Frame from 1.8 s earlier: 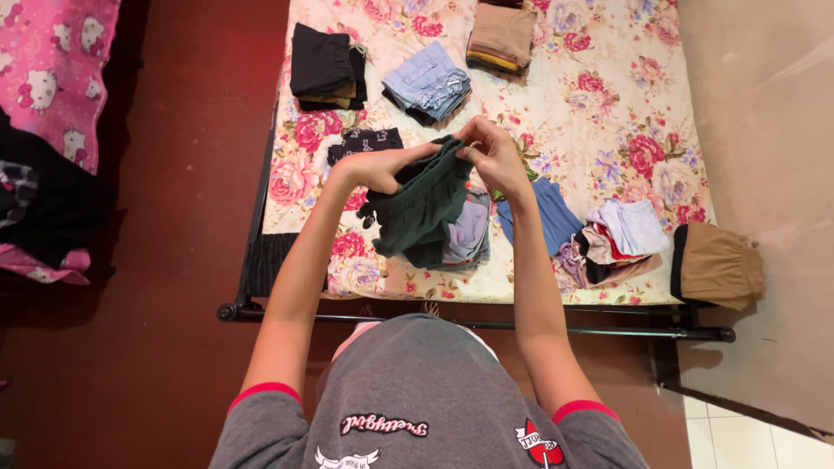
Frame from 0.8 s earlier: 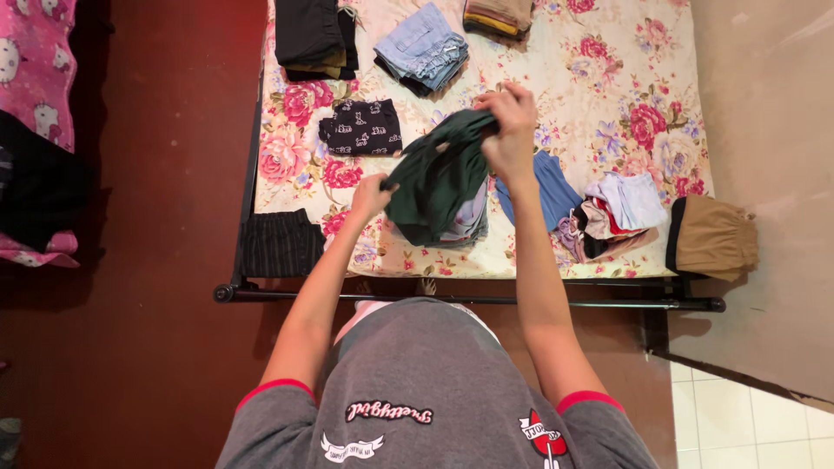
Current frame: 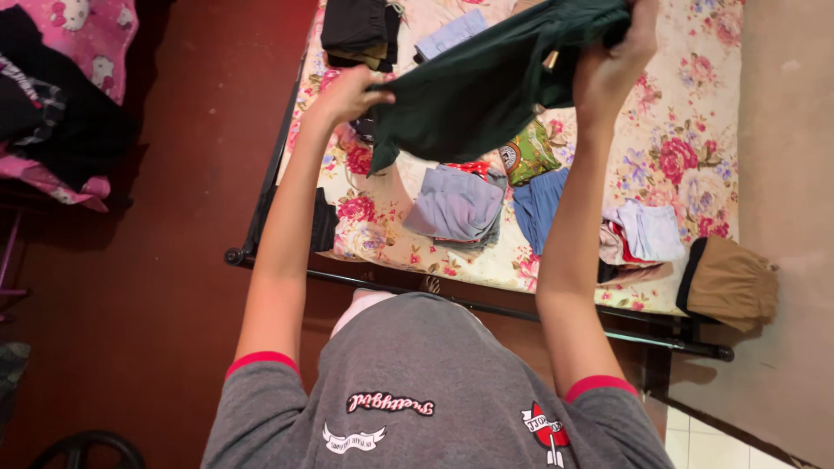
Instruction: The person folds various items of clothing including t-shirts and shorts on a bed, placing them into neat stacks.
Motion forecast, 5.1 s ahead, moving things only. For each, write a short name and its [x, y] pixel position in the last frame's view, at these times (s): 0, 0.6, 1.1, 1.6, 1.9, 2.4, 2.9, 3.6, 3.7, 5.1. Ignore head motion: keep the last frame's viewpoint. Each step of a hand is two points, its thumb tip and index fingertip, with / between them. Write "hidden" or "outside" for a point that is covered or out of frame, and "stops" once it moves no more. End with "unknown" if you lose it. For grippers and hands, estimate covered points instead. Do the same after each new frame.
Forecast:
dark green pants: [476, 91] [418, 118] outside [365, 167] [374, 184] [380, 186] [378, 167] [368, 197] [370, 201] [357, 165]
left hand: [396, 98]/[391, 87] [361, 127]/[353, 127] outside [331, 237]/[337, 227] [332, 243]/[335, 236] [357, 163]/[340, 156] [364, 129]/[368, 136] [343, 224]/[340, 220] [344, 228]/[340, 225] [340, 145]/[331, 141]
right hand: [599, 18]/outside [450, 20]/[462, 1] outside [381, 234]/[387, 212] [372, 168]/[377, 158] [392, 151]/[408, 143] [389, 132]/[392, 127] [389, 240]/[385, 234] [386, 240]/[383, 232] [366, 156]/[375, 149]

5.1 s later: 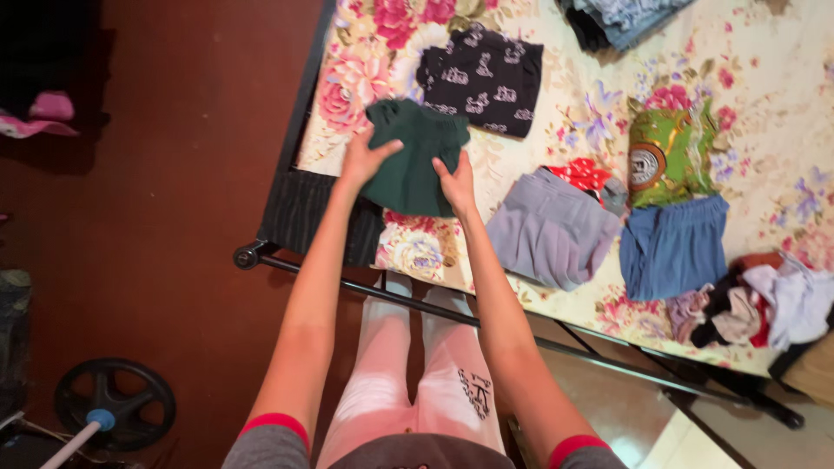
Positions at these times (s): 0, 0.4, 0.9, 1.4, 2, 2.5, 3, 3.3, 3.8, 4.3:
dark green pants: [414, 156] [373, 117] stops
lavender-gray garment: [553, 231] [553, 231] [541, 232] [550, 242] [546, 224] [449, 227] [429, 288] [309, 281] outside outside
left hand: [399, 146]/[384, 130] [419, 169]/[416, 152] [525, 215]/[513, 200] [516, 242]/[512, 219] [530, 238]/[534, 222] [409, 309]/[434, 305] [365, 328]/[375, 304] [200, 385]/[214, 347] outside outside
right hand: [435, 162]/[449, 147] [482, 186]/[494, 172] [559, 235]/[582, 234] [552, 262]/[550, 246] [597, 268]/[610, 236] [467, 317]/[461, 308] [441, 344]/[436, 299] [229, 298]/[224, 265] outside outside

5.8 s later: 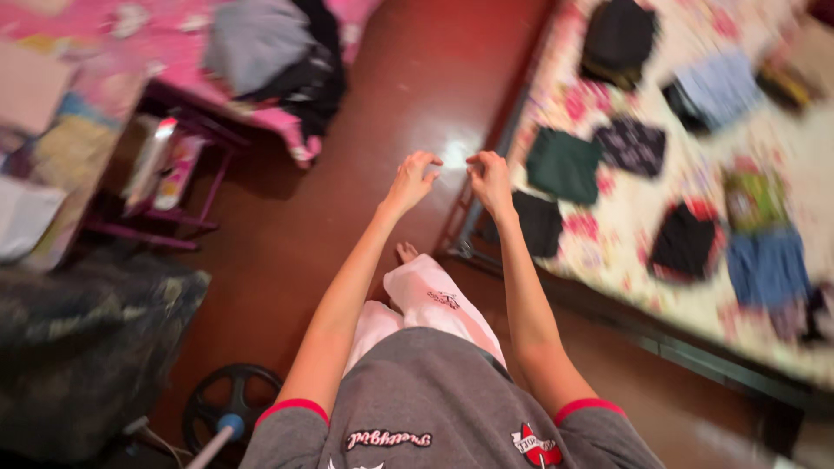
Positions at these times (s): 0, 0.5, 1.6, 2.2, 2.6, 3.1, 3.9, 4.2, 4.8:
black top: [682, 241] [682, 241] [693, 234] [701, 243] [801, 245] outside outside outside [819, 257]
left hand: [436, 175]/[439, 164] [618, 260]/[621, 254] [679, 236]/[683, 224] [677, 227]/[681, 223] [770, 248]/[779, 235] outside outside outside outside
right hand: [471, 169]/[470, 162] [643, 275]/[646, 270] [712, 251]/[714, 245] [734, 234]/[741, 227] [828, 260]/outside outside outside outside [783, 272]/[777, 263]

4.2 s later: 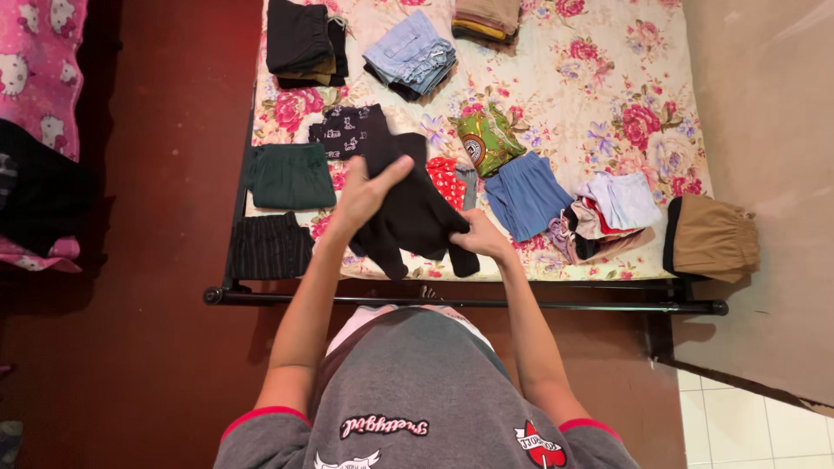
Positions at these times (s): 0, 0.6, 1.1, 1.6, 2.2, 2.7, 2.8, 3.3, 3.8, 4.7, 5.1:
black top: [410, 208] [406, 197] [402, 224] [394, 212] [396, 210] [388, 187] [393, 152] [379, 205] [390, 180] [384, 130] [361, 145]
left hand: [406, 163]/[408, 170] [421, 187]/[414, 195] [414, 195]/[405, 207] [348, 196]/[345, 200] [336, 214]/[335, 212] [314, 173]/[319, 153] [309, 165]/[312, 140] [331, 247]/[332, 233] [340, 181]/[337, 177] [385, 146]/[384, 131] [367, 189]/[368, 178]
right hand: [451, 238]/[446, 229] [453, 212]/[449, 205] [458, 211]/[459, 212] [506, 213]/[506, 200] [500, 213]/[499, 207] [494, 185]/[492, 161] [500, 172]/[499, 153] [468, 244]/[464, 238] [454, 192]/[459, 175] [412, 130]/[404, 131] [401, 184]/[393, 166]

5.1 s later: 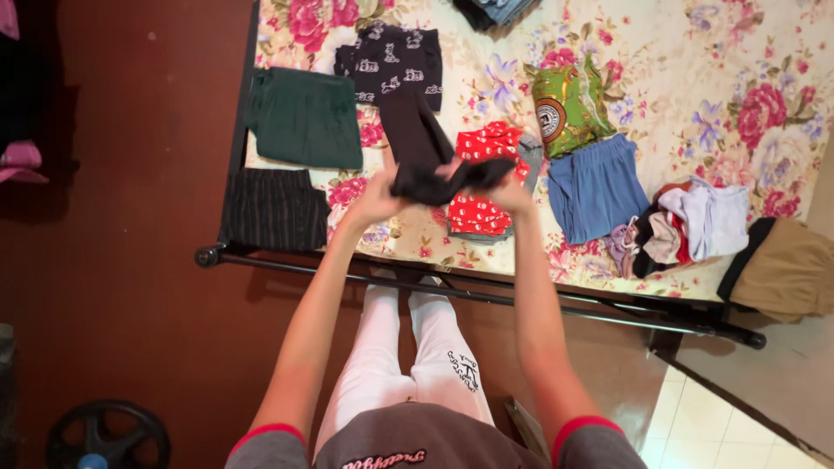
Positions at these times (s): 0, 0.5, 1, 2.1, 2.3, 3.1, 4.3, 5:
black top: [427, 156] [406, 189] [409, 184] [325, 197] [203, 199] outside outside outside
left hand: [418, 200]/[421, 185] [384, 207]/[384, 192] [384, 205]/[376, 206] [341, 234]/[331, 222] [224, 259]/[213, 253] outside outside outside
right hand: [464, 197]/[457, 169] [423, 207]/[426, 195] [433, 199]/[441, 203] [372, 184]/[354, 179] [278, 177]/[257, 173] outside outside outside

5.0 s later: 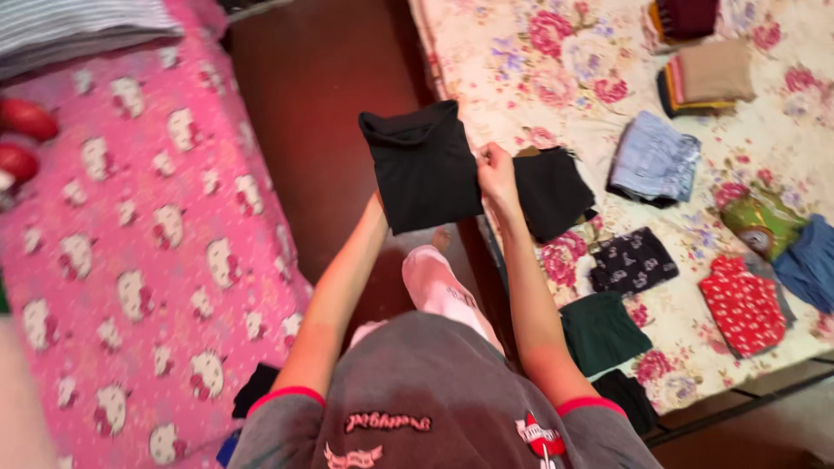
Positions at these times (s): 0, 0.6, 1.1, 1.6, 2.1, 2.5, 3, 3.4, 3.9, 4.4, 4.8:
black top: [422, 167] [548, 42] outside [654, 3] [735, 32] [733, 62] [719, 68] stops
left hand: [405, 135]/[434, 137] outside/[570, 16] outside outside/[639, 7] [706, 32]/[725, 20] [694, 58]/[697, 55] [667, 69]/[668, 63] [668, 82]/[675, 78] [651, 96]/[652, 99] [622, 235]/[634, 237] [634, 401]/[649, 409]
right hand: [476, 152]/[476, 159] [592, 37]/[591, 48] outside [652, 29]/[658, 39] [723, 49]/[741, 58] [708, 82]/[716, 93] [682, 105]/[689, 107] [689, 84]/[704, 82] [650, 127]/[657, 132] [624, 281]/[639, 285] [635, 441]/[650, 452]

